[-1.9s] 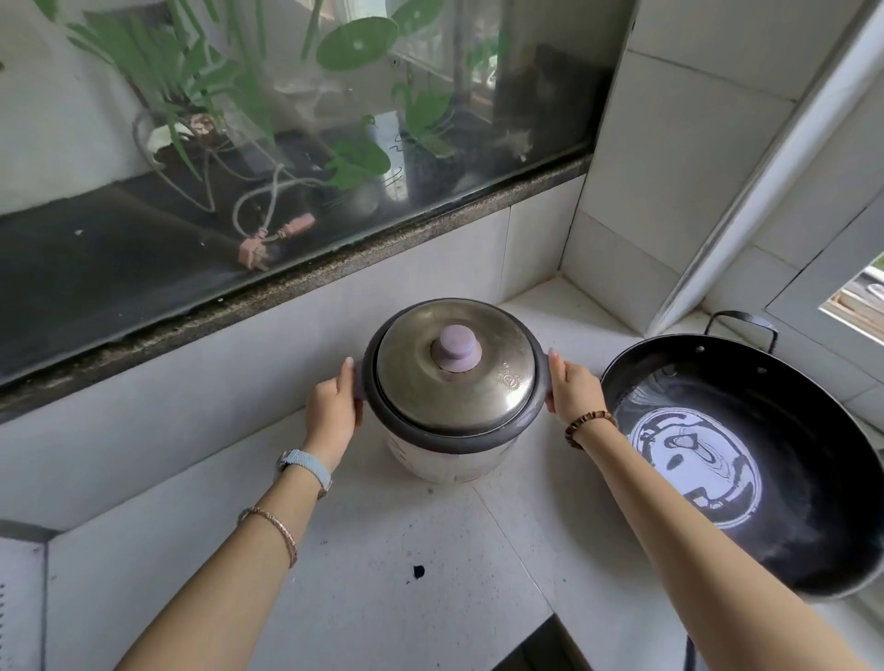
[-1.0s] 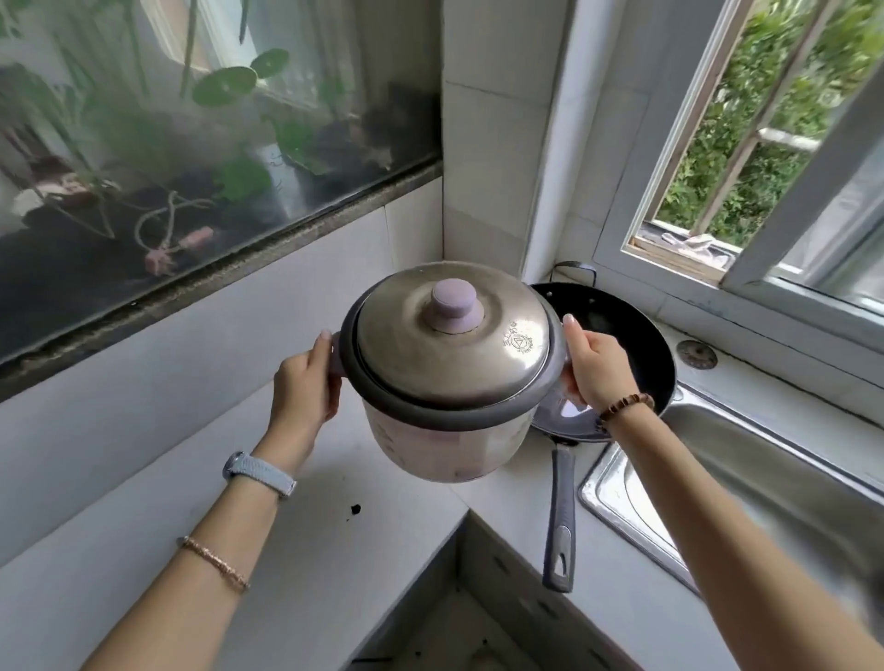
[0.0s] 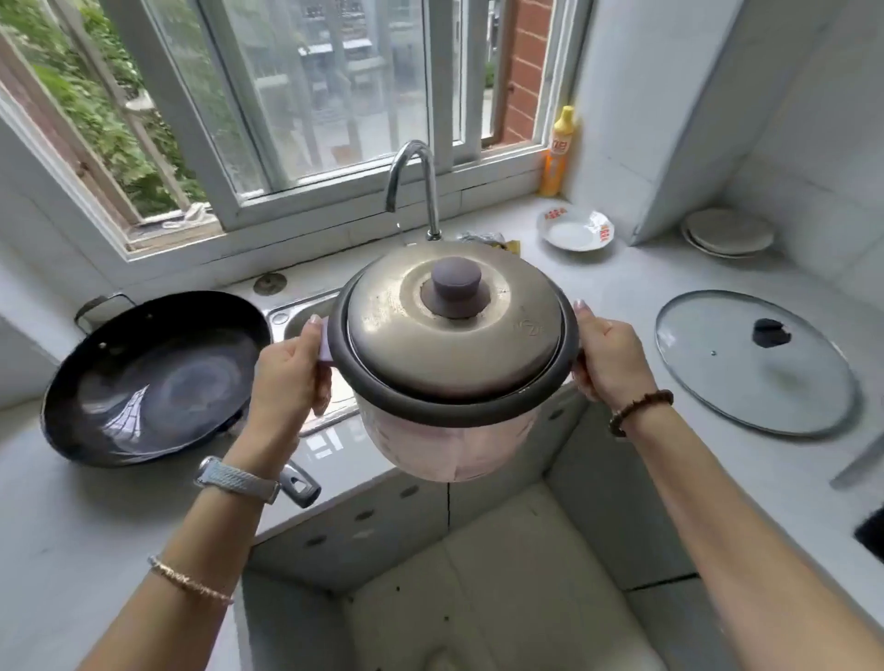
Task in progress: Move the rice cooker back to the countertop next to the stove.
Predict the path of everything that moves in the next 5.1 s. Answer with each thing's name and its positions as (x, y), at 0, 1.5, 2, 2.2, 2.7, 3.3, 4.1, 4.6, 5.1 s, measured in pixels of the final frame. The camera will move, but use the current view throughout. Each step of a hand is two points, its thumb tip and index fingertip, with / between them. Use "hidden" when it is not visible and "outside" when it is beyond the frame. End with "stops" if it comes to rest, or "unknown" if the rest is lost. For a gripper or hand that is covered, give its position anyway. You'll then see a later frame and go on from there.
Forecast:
white and purple rice cooker with steel lid: (452, 360) outside outside hidden hidden hidden hidden hidden hidden
left hand: (317, 314)/(327, 376) outside outside unknown
right hand: (582, 299)/(582, 356) outside unknown

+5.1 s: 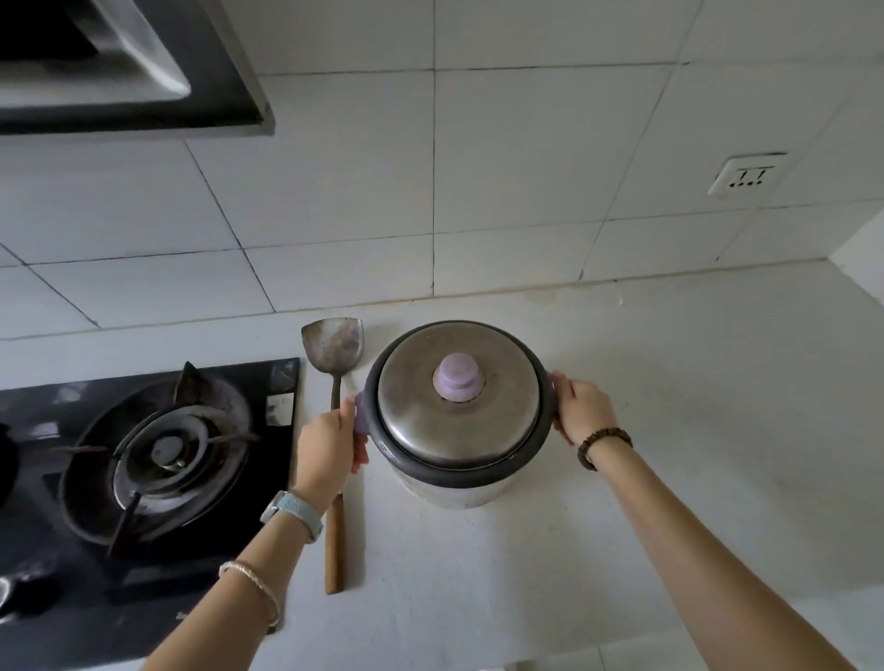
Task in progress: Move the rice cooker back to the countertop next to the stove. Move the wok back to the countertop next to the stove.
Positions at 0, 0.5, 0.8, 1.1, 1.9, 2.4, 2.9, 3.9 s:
white and purple rice cooker with steel lid: (457, 412) (459, 407) (459, 408) (454, 404) (464, 384) (464, 384) hidden hidden
left hand: (347, 392)/(361, 445) (357, 388)/(376, 444) (353, 393)/(377, 445) (351, 398)/(351, 428) outside/(85, 638) unknown
right hand: (562, 366)/(554, 417) (556, 357)/(552, 403) (557, 358)/(550, 405) (558, 361)/(557, 387) (401, 523)/(386, 446) outside unknown

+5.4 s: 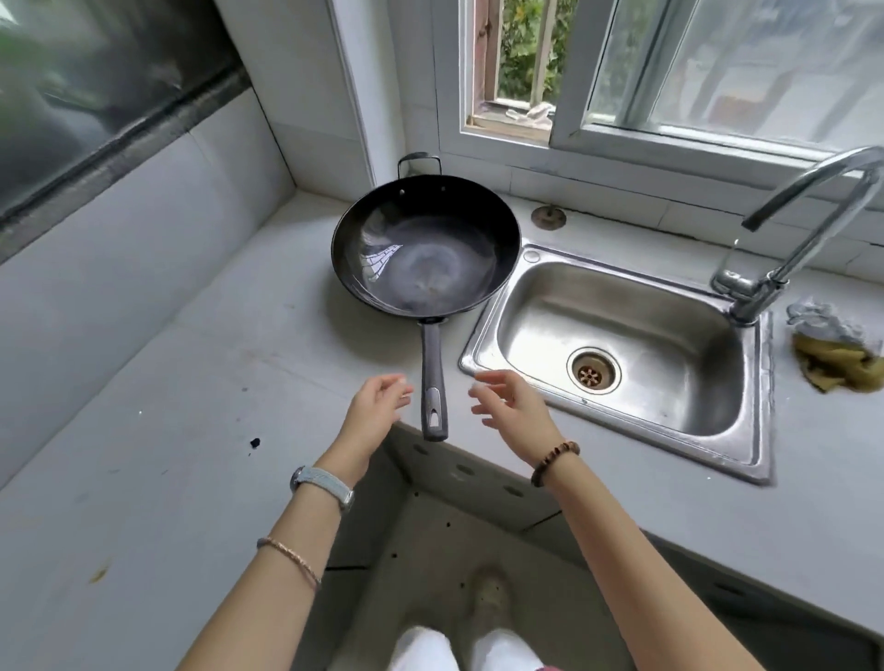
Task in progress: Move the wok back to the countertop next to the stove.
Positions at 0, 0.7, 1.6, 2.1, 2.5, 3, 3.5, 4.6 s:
black wok with long handle: (427, 246) (428, 248) (432, 205) (466, 120) (524, 122) (569, 147) (569, 142) (467, 205)
left hand: (401, 382)/(406, 381) (452, 350)/(453, 370) (452, 326)/(441, 339) (457, 288)/(449, 310) (475, 297)/(474, 318) (506, 311)/(502, 332) (503, 307)/(501, 327) (529, 370)/(515, 402)
right hand: (475, 385)/(475, 380) (414, 373)/(411, 374) (409, 349)/(407, 347) (404, 304)/(408, 310) (437, 297)/(449, 328) (478, 307)/(489, 358) (472, 303)/(488, 354) (484, 426)/(478, 420)

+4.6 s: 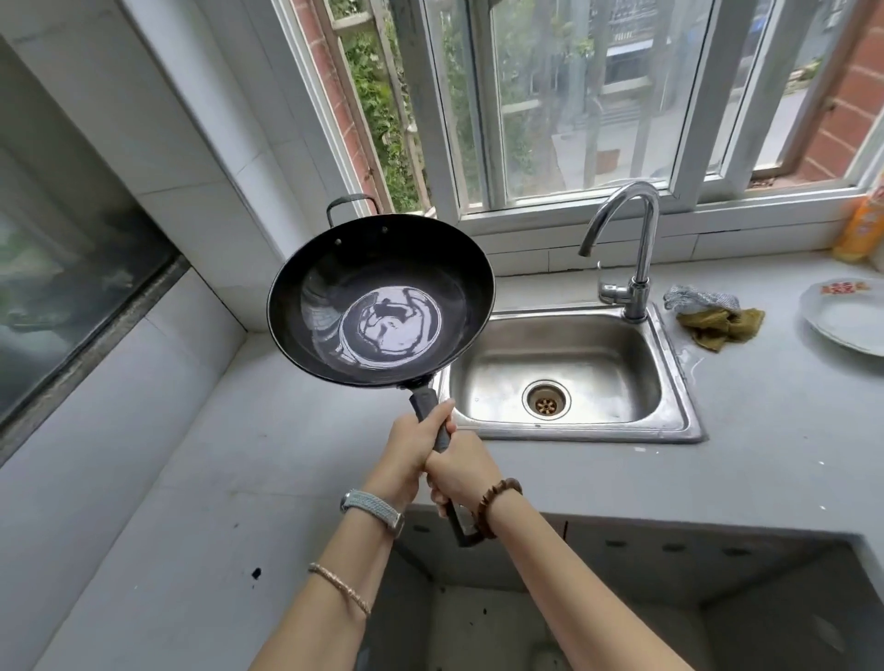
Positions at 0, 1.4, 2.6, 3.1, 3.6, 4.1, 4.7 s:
black wok with long handle: (381, 300) outside hidden hidden hidden hidden hidden
left hand: (456, 404)/(450, 431) outside unknown
right hand: (434, 460)/(427, 455) outside unknown

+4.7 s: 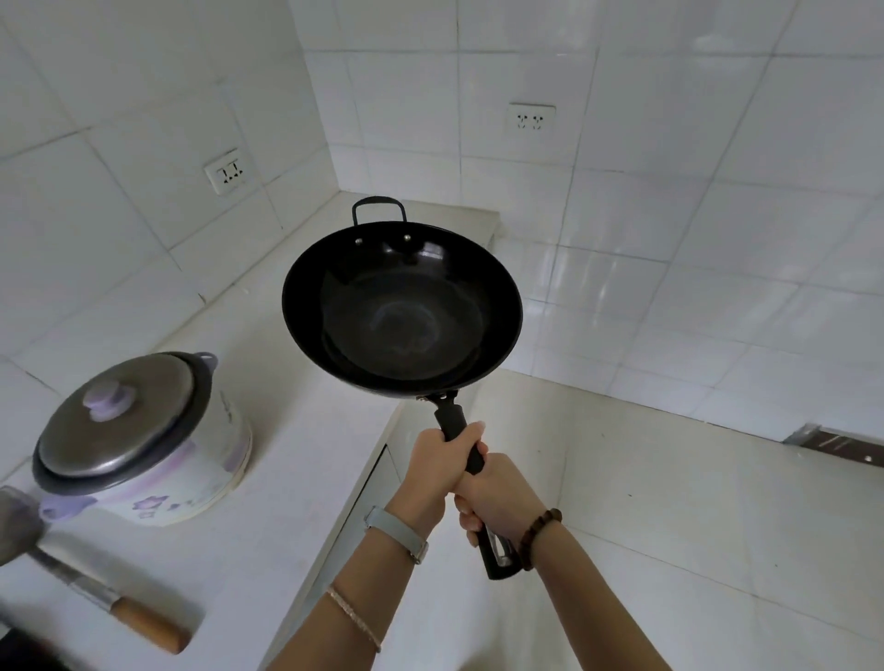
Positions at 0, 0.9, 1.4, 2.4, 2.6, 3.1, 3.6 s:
black wok with long handle: (402, 309) (326, 263) (290, 269) (276, 277) (278, 282) (281, 286) (281, 289)
left hand: (482, 424)/(481, 446) (408, 300)/(418, 303) (370, 298)/(379, 301) (363, 302)/(373, 304) (366, 306)/(376, 313) (380, 272)/(388, 277) (379, 267)/(382, 269)
right hand: (450, 480)/(452, 490) (417, 328)/(415, 330) (383, 325)/(377, 329) (370, 327)/(374, 332) (379, 321)/(379, 322) (391, 273)/(387, 269) (390, 263)/(384, 254)

